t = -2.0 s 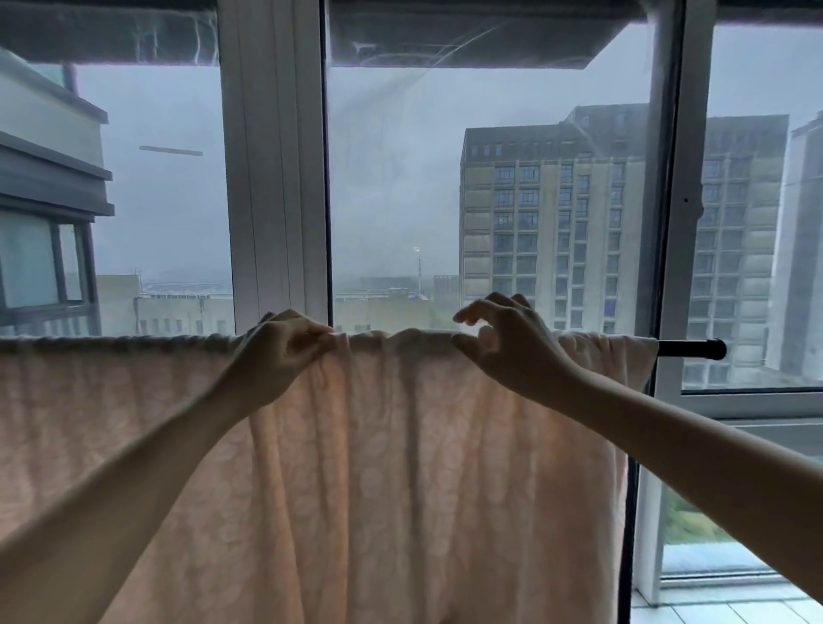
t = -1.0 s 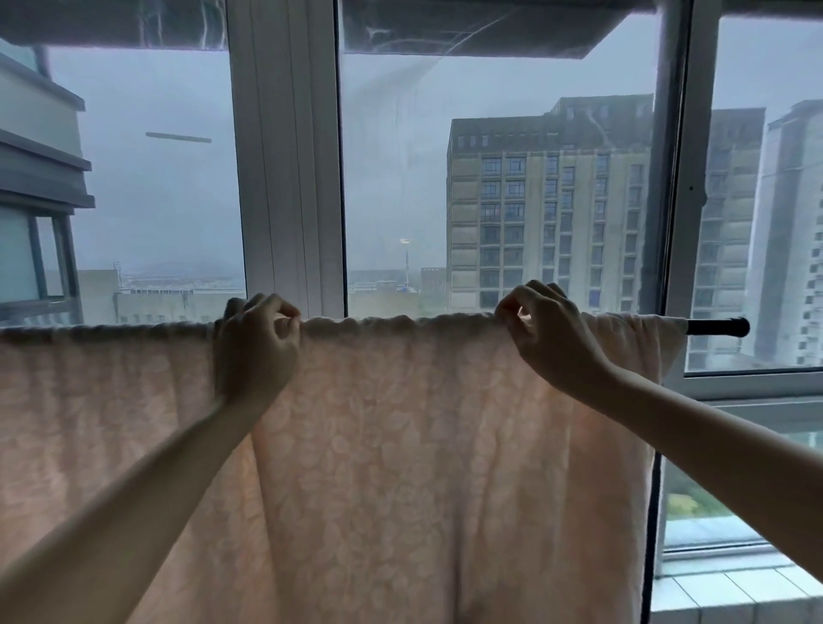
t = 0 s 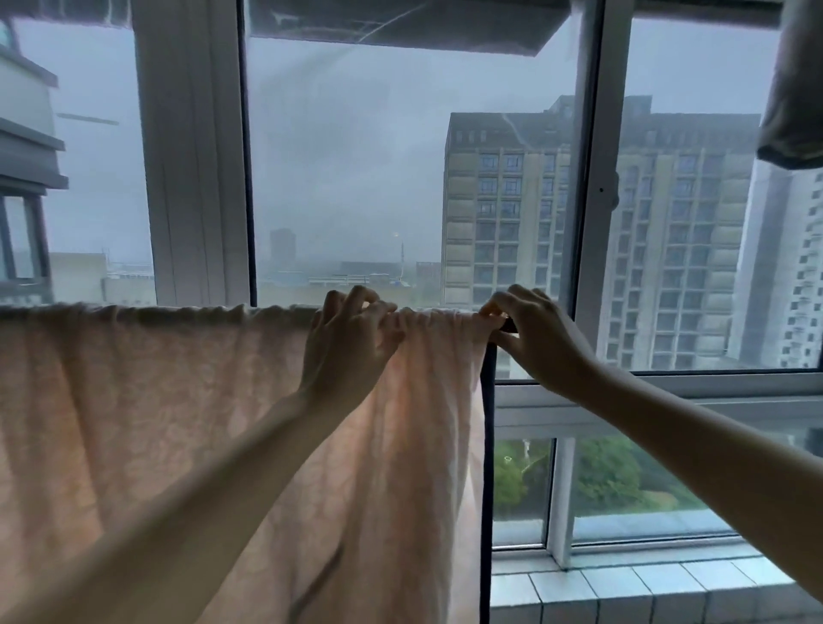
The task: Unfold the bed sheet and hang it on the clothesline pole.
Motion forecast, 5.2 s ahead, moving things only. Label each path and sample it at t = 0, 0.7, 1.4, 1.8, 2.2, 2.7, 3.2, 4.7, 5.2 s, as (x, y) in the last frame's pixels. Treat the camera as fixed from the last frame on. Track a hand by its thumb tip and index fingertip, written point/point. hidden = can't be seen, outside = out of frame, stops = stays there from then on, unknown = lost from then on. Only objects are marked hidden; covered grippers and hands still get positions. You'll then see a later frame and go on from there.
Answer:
peach leaf-patterned bed sheet with navy trim: (193, 405) (195, 405) (264, 407) (314, 415) (319, 427) (336, 429) (339, 424) (357, 437) (367, 435)
left hand: (402, 326)/(393, 311) (394, 315)/(408, 313) (491, 289)/(472, 322) (527, 319)/(501, 309) (499, 307)/(493, 317) (524, 319)/(509, 313) (512, 318)/(500, 321) (540, 320)/(510, 336) (530, 331)/(532, 332)
right hand: (486, 336)/(483, 313) (479, 295)/(479, 299) (510, 311)/(490, 300) (524, 321)/(515, 312) (520, 326)/(515, 313) (511, 336)/(519, 340) (519, 353)/(498, 331) (527, 362)/(516, 371) (517, 361)/(512, 363)

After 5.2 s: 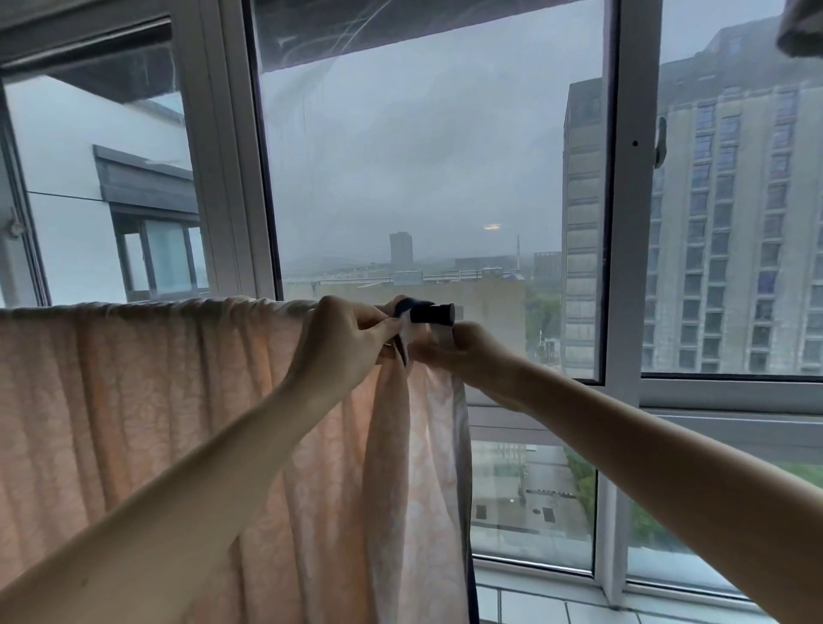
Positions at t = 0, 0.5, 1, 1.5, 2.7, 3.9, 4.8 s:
peach leaf-patterned bed sheet with navy trim: (174, 412) (174, 423) (195, 484) (220, 501) (256, 494) (259, 505) (272, 513)
left hand: (400, 317)/(405, 319) (407, 331)/(392, 353) (399, 447)/(389, 440) (405, 593)/(392, 611) outside outside outside
right hand: (411, 351)/(410, 354) (418, 348)/(420, 345) (429, 417)/(441, 436) (438, 500)/(442, 531) outside (482, 588)/(488, 556) outside

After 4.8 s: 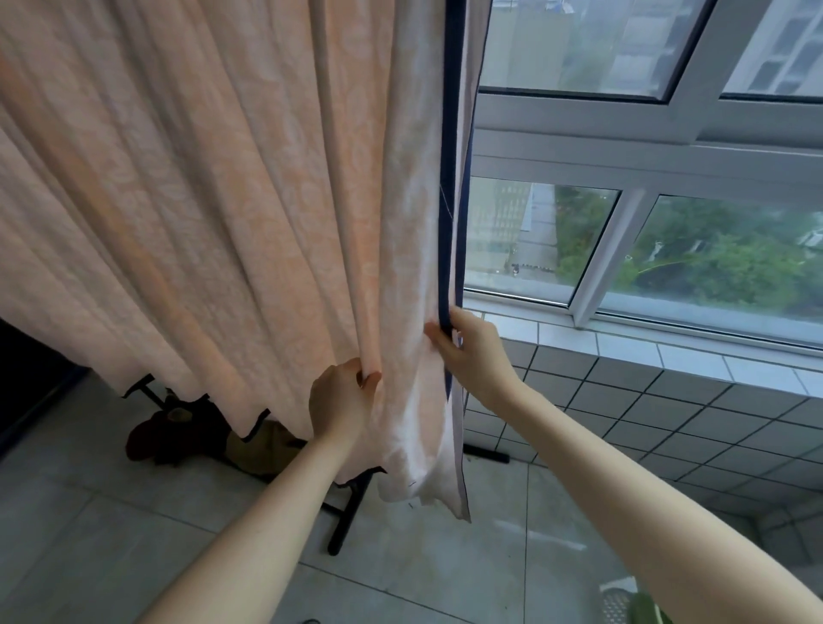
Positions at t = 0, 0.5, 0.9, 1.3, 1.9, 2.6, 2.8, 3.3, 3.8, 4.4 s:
peach leaf-patterned bed sheet with navy trim: (257, 206) (265, 219) (264, 216) (228, 195) (191, 152) (245, 170) (227, 169) (158, 155) (148, 161) (187, 161)
left hand: (378, 368)/(372, 380) (388, 415)/(381, 424) (384, 417)/(376, 430) (325, 373)/(336, 358) (288, 231)/(272, 237) (310, 292)/(286, 305) (295, 281)/(282, 297) (127, 220)/(108, 214) (111, 203)/(102, 221) (162, 257)/(152, 265)
right hand: (428, 329)/(439, 337) (464, 375)/(477, 402) (455, 388)/(454, 388) (431, 359)/(427, 355) (322, 282)/(369, 277) (382, 314)/(385, 328) (340, 305)/(356, 310) (219, 260)/(262, 262) (240, 221)/(276, 225) (293, 248)/(299, 255)

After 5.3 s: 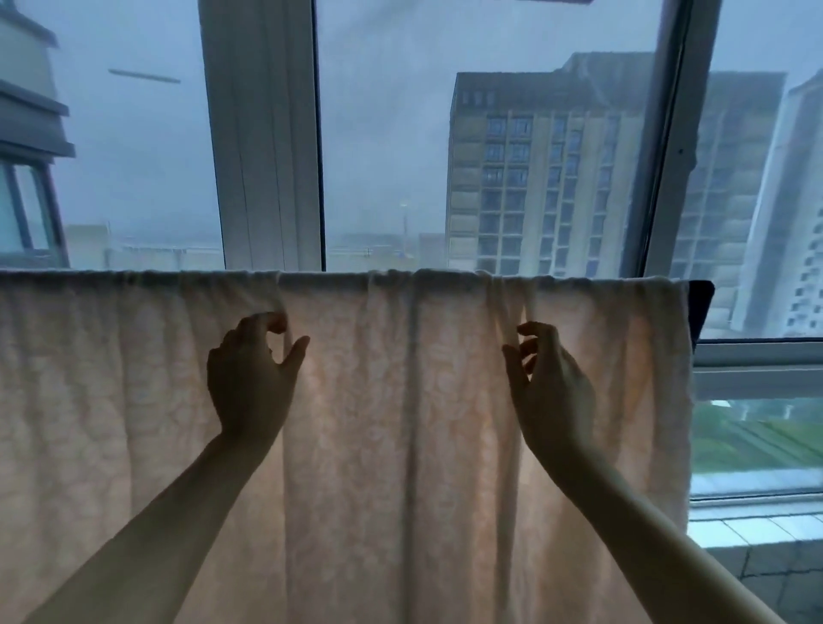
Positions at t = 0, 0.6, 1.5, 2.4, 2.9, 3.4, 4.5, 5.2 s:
peach leaf-patterned bed sheet with navy trim: (354, 444) (370, 412) (396, 395) (394, 401) (319, 390) (269, 394) (245, 398) (157, 392)
left hand: (306, 337)/(282, 325) (385, 279)/(381, 270) (454, 272)/(462, 269) (402, 267)/(408, 268) (287, 277)/(293, 280) (232, 247)/(244, 249) (155, 256)/(163, 263) (80, 269)/(99, 269)
right hand: (506, 348)/(523, 331) (522, 258)/(513, 261) (607, 273)/(575, 260) (549, 273)/(536, 275) (390, 262)/(395, 262) (390, 251)/(380, 258) (312, 260)/(312, 266) (162, 268)/(182, 275)

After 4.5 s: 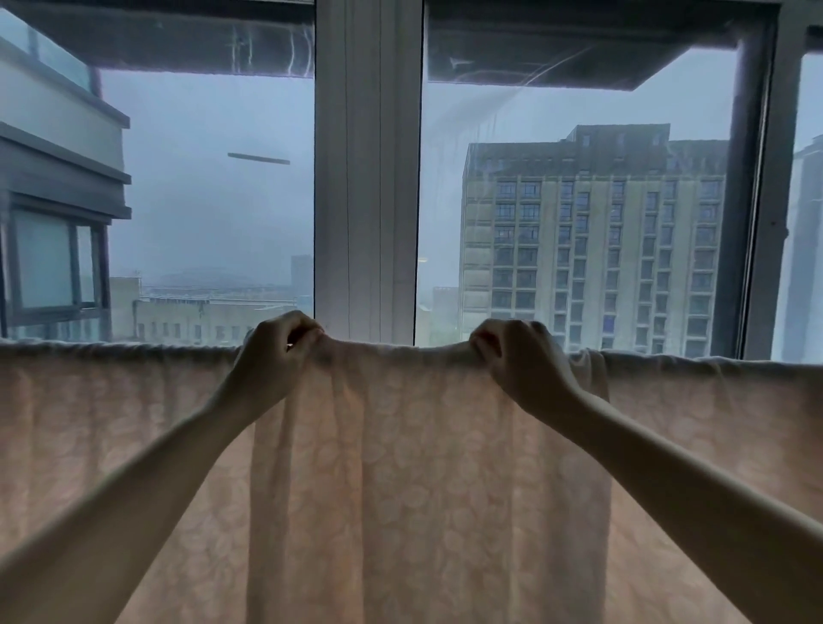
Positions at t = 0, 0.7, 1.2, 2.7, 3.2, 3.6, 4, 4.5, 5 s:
peach leaf-patterned bed sheet with navy trim: (411, 489) (319, 480) (248, 476) (176, 475) (84, 473) (70, 468) (51, 470) (64, 467) (38, 474)
left hand: (318, 331)/(325, 338) (243, 344)/(255, 343) (190, 333)/(201, 340) (136, 347)/(136, 347) (96, 346)/(108, 343) (64, 354)/(73, 345) (56, 346)/(52, 348) (54, 350)/(61, 346) (22, 340)/(32, 340)
right hand: (476, 338)/(471, 343) (335, 346)/(345, 351) (359, 329)/(366, 348) (225, 341)/(231, 345) (147, 345)/(161, 346) (215, 332)/(213, 344) (137, 348)/(145, 345) (183, 342)/(178, 346) (91, 344)/(106, 345)

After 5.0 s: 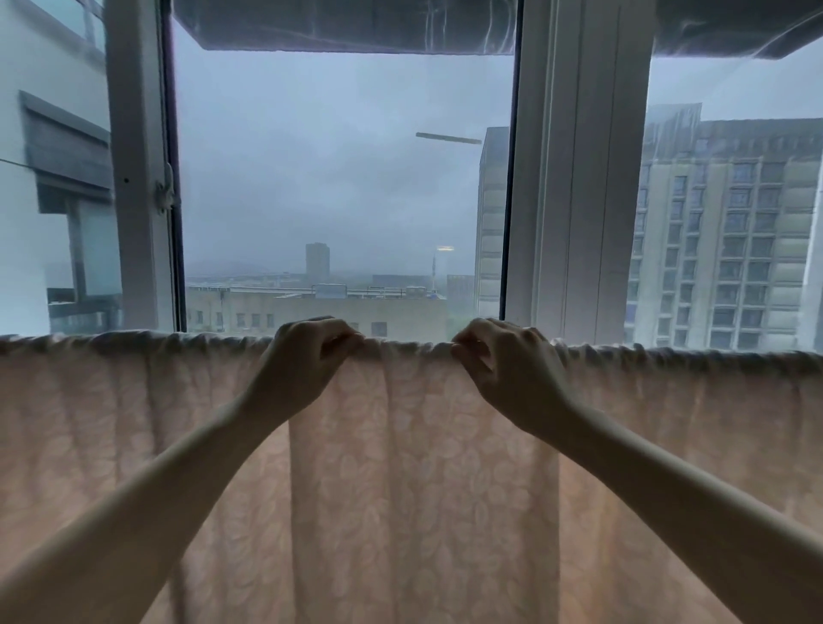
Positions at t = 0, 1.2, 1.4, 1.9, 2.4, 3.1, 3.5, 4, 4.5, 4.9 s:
peach leaf-patterned bed sheet with navy trim: (424, 489) (268, 473) (257, 462) (258, 477) (266, 476) (189, 477) (148, 473) (123, 475) (108, 479) (94, 469)
left hand: (359, 338)/(360, 338) (224, 325)/(227, 339) (197, 314)/(200, 328) (221, 340)/(230, 343) (250, 350)/(260, 348) (104, 351)/(118, 321) (77, 342)/(96, 338) (61, 342)/(81, 345) (40, 355)/(56, 346) outside
right hand: (454, 343)/(459, 345) (311, 330)/(318, 338) (365, 310)/(363, 322) (304, 341)/(313, 342) (338, 341)/(336, 344) (166, 357)/(171, 342) (193, 359)/(184, 343) (213, 357)/(227, 337) (152, 352)/(156, 338) (69, 347)/(71, 344)

